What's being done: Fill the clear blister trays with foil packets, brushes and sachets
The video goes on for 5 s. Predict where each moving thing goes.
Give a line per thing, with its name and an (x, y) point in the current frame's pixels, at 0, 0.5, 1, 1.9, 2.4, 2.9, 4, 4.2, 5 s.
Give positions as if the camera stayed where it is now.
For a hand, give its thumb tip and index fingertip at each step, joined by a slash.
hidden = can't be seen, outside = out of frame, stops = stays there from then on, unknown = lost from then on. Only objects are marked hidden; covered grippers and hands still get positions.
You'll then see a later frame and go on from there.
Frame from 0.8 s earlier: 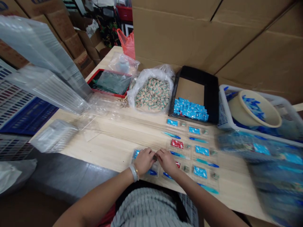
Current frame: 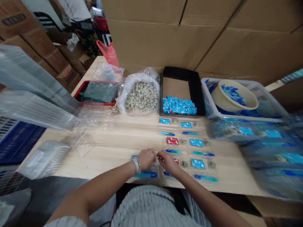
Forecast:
clear blister tray with red packet and brush: (175, 168) (175, 168) (175, 168) (175, 168) (175, 168) (175, 168) (175, 168) (175, 168) (184, 176)
small green and beige sachet: (156, 155) (154, 153) (154, 157) (154, 157) (155, 158) (155, 158) hidden hidden (150, 159)
left hand: (153, 161)/(154, 159) (155, 153)/(153, 151) (153, 160)/(158, 159) (154, 160)/(157, 157) (155, 162)/(158, 158) (153, 163)/(153, 162) (154, 169)/(156, 155) (154, 176)/(154, 156) (181, 173)/(172, 163)
right hand: (161, 159)/(157, 159) (159, 158)/(156, 152) (159, 159)/(156, 161) (158, 158)/(156, 161) (159, 159)/(159, 161) (159, 160)/(158, 160) (157, 160)/(155, 159) (159, 162)/(156, 159) (206, 176)/(203, 175)

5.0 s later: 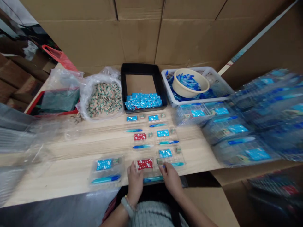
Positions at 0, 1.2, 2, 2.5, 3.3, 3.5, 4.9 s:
clear blister tray with red packet and brush: (149, 170) (134, 140) (141, 147) (138, 140) (146, 136) (150, 140) (126, 124)
blue brush: (134, 131) (134, 131) (135, 121) (129, 116) (129, 116) (129, 116) hidden
left hand: (142, 168)/(135, 161) (129, 136)/(130, 134) (129, 125)/(130, 126) (131, 136)/(128, 133) (131, 122)/(135, 125) (130, 120)/(134, 121) (122, 120)/(116, 118)
right hand: (163, 165)/(163, 164) (142, 135)/(146, 134) (148, 141)/(150, 139) (146, 136)/(149, 133) (153, 132)/(153, 132) (158, 134)/(157, 135) (136, 123)/(141, 122)

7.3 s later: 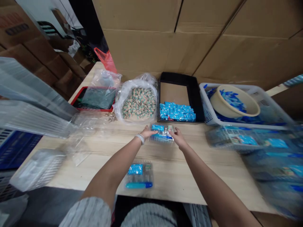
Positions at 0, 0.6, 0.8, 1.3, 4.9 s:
clear blister tray with blue packet and brush: (140, 176) (140, 176) (140, 176) (141, 177) (268, 168)
left hand: (159, 132)/(153, 125) (152, 131)/(152, 132) (153, 131)/(152, 131) (127, 181)/(126, 174) (272, 156)/(261, 154)
right hand: (169, 130)/(175, 127) (173, 132)/(174, 132) (176, 131)/(177, 130) (157, 175)/(159, 173) (301, 178)/(282, 175)

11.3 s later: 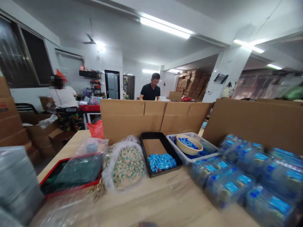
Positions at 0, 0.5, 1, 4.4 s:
cream bowl of blue brushes: (189, 144) (189, 144) (189, 144) (211, 111)

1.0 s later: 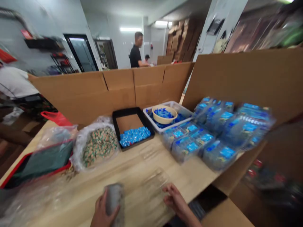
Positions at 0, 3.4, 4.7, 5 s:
cream bowl of blue brushes: (164, 114) (184, 76) (157, 78) (142, 95)
left hand: (118, 206)/(109, 191) (160, 120)/(159, 120) (141, 83)/(143, 89) (142, 96)/(141, 94)
right hand: (162, 187)/(162, 191) (192, 82)/(190, 80) (172, 83)/(171, 80) (162, 91)/(161, 94)

